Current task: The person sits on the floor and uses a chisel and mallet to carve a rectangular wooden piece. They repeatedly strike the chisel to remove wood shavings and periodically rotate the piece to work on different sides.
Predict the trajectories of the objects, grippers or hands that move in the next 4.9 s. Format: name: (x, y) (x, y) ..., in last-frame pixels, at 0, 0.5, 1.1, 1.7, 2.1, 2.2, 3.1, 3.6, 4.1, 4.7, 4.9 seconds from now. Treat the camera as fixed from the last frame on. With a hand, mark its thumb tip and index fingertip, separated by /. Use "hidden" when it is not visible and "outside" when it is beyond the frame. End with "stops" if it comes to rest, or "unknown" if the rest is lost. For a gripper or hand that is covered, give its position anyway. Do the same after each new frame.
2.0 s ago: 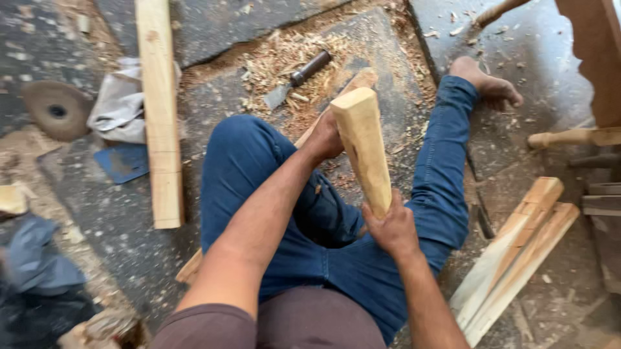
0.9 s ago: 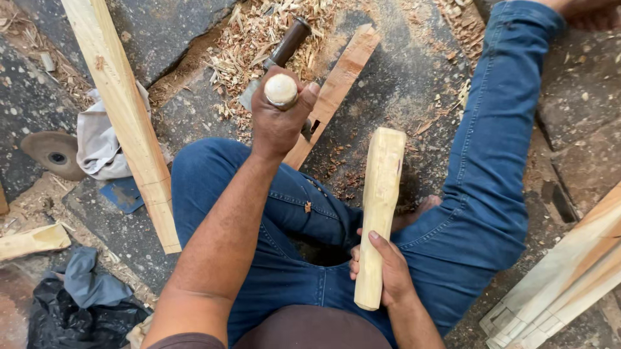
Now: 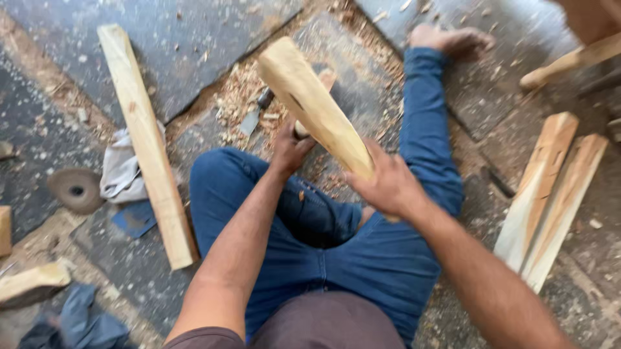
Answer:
pale wooden club mallet: (320, 116) (318, 100) (355, 190) (355, 198) (364, 180) (369, 152) (358, 143) stops
narrow chisel with light wooden handle: (300, 131) (312, 105) (326, 76) (285, 107) (277, 75) (280, 78) (367, 122) (293, 96) (295, 94) (361, 128) (362, 136)
reddish wooden piece with mortise slot: (325, 82) (325, 82) (325, 82) (325, 82) (325, 82) (325, 82) (282, 128) (271, 110) (278, 120) (300, 132) (298, 127)
left hand: (323, 126)/(314, 113) (319, 124)/(312, 112) (328, 75)/(323, 68) (307, 96)/(295, 91) (296, 74)/(286, 69) (296, 77)/(285, 73) (222, 272)/(214, 265) (177, 259)/(179, 266) (193, 273)/(189, 279) (220, 257)/(219, 252) (228, 247)/(224, 242)
right hand: (342, 173)/(358, 131) (349, 151)/(367, 121) (353, 209)/(349, 213) (351, 208)/(346, 218) (356, 195)/(354, 201) (351, 174)/(358, 176) (358, 149)/(363, 126) (300, 112)/(302, 95) (304, 114)/(304, 96) (360, 149)/(360, 132) (360, 151)/(361, 135)

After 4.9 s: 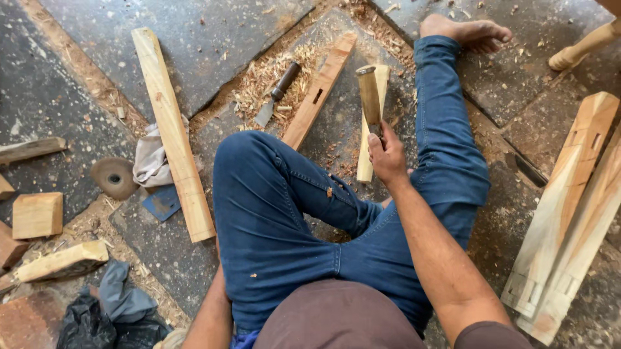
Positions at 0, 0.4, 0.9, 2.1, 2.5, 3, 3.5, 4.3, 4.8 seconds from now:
pale wooden club mallet: (369, 130) (369, 130) (369, 130) (373, 116) (377, 123) (418, 122) (461, 212) (456, 205) (458, 205)
narrow chisel with light wooden handle: (373, 116) (385, 120) (407, 134) (402, 121) stops
wide chisel with dark handle: (278, 93) (278, 93) (281, 62) (295, 45) (302, 54) (341, 108) (343, 109) (353, 120) (361, 111)
reddish wooden piece with mortise slot: (310, 107) (324, 131) stops
left hand: (239, 221)/(237, 217) (230, 281)/(228, 270) (294, 80)/(294, 66) (302, 85)/(296, 76) (322, 81)/(314, 70) (361, 125)/(356, 112) (363, 124)/(355, 114) (368, 136)/(362, 120) (374, 127)/(370, 104)
right hand: (370, 132)/(372, 116) (378, 138)/(390, 133) (397, 142)/(408, 142) (355, 152)/(389, 126) (362, 155)/(391, 135) (400, 174)/(413, 162) (439, 253)/(458, 247) (439, 244)/(456, 236) (441, 245)/(457, 235)

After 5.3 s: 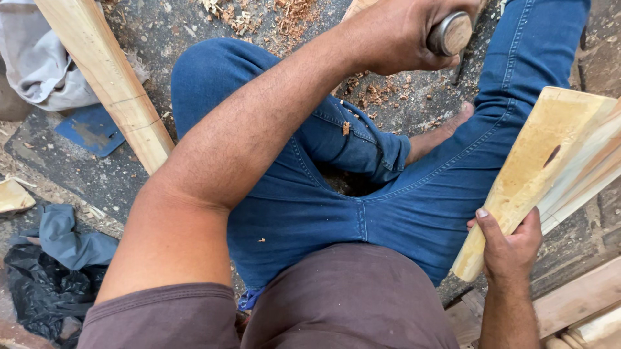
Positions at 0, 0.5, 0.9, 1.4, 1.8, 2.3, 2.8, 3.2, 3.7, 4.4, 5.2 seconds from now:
pale wooden club mallet: (529, 176) (534, 178) (532, 171) (561, 267) (538, 241) (502, 92) (494, 77) (493, 58) (513, 78) (542, 123) (537, 247)
wide chisel with dark handle: (445, 36) (452, 25) (436, 41) (463, 23) (460, 39) (454, 31) (430, 43) (433, 25) (418, 50) (442, 19) (447, 13)
left hand: (456, 69)/(470, 25) (455, 56)/(452, 15) (445, 76)/(463, 28) (464, 50)/(454, 42) (463, 64)/(477, 17) (459, 66)/(484, 27) (442, 57)/(469, 26) (429, 65)/(453, 37) (422, 70)/(446, 27) (436, 51)/outside unknown
right hand: (482, 211)/(504, 198) (483, 210)/(504, 201) (483, 207)/(505, 199) (615, 309)/outside (608, 291)/(571, 230) (456, 160)/(484, 137) (448, 149)/(474, 127) (452, 130)/(473, 110) (458, 141)/(476, 115) (481, 177)/(488, 161) (517, 194)/(514, 173)

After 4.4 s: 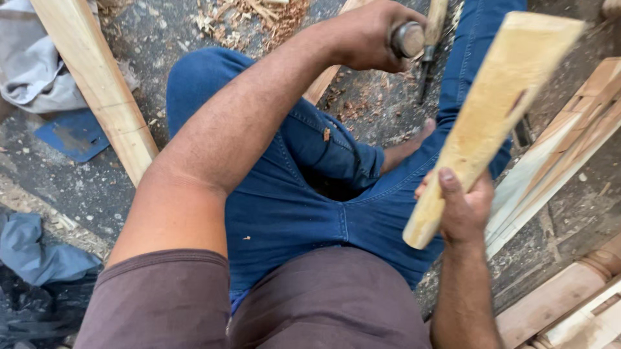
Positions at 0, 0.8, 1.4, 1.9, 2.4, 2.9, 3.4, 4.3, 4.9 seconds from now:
pale wooden club mallet: (487, 121) (493, 224) (474, 143) (501, 155) (487, 151) (488, 154) (496, 118) outside (422, 33)
wide chisel with dark handle: (406, 41) (410, 38) (412, 37) outside (346, 3) (343, 14) hidden hidden hidden
right hand: (444, 168)/(449, 157) (473, 179)/(470, 165) (408, 142)/(426, 124) (463, 189)/(469, 183) (462, 185)/(459, 181) (464, 184)/(459, 181) (458, 170)/(467, 159) (442, 89)/outside (413, 96)/(444, 57)

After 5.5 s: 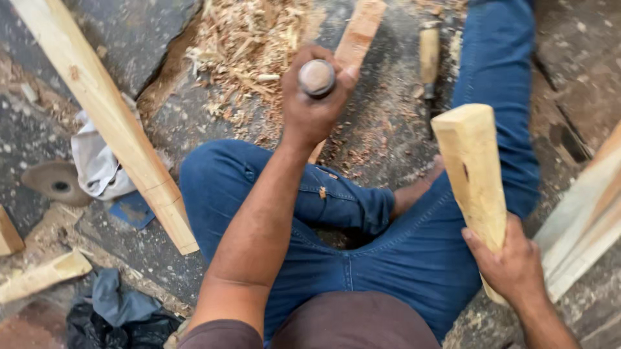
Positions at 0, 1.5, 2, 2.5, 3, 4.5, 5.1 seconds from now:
pale wooden club mallet: (477, 194) (372, 88) (207, 164) (414, 70) (384, 127) (331, 132) (482, 207)
wide chisel with dark handle: (316, 81) (315, 96) (313, 93) (311, 89) (308, 86) hidden (266, 26)
left hand: (354, 79)/(335, 80) (351, 109)/(337, 83) (327, 94)/(323, 79) (335, 107)/(333, 91) (340, 87)/(334, 69) (322, 117)/(310, 114) (292, 8)/outside
right hand: (466, 234)/(491, 217) (373, 174)/(441, 42) (402, 258)/(495, 175) (423, 224)/(475, 141) (395, 189)/(421, 146) (375, 226)/(437, 137) (463, 241)/(471, 227)

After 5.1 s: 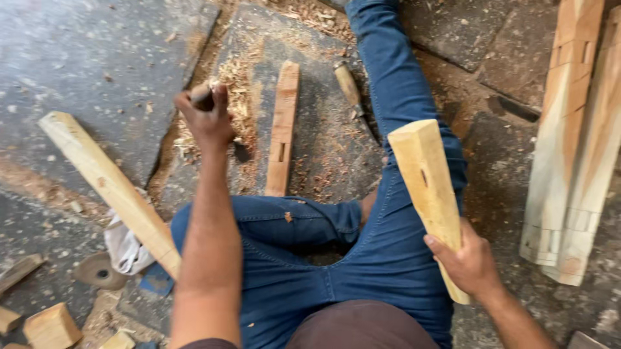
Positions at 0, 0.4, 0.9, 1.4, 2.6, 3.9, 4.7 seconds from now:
pale wooden club mallet: (432, 199) (437, 194) (442, 173) (439, 179) (306, 132) (255, 141) (260, 140)
narrow chisel with light wooden handle: (354, 101) (354, 101) (337, 86) (233, 126) (238, 133) (277, 138) hidden
left hand: (228, 98)/(205, 101) (264, 89)/(253, 81) (345, 80)/(332, 77) (250, 98)/(243, 97) (258, 112)/(254, 116) (297, 129)/(292, 115) (281, 132)/(277, 124)
right hand: (424, 235)/(434, 221) (435, 228)/(438, 218) (438, 207)/(443, 192) (433, 211)/(439, 208) (320, 222)/(333, 181) (295, 182)/(298, 137) (304, 182)/(308, 138)

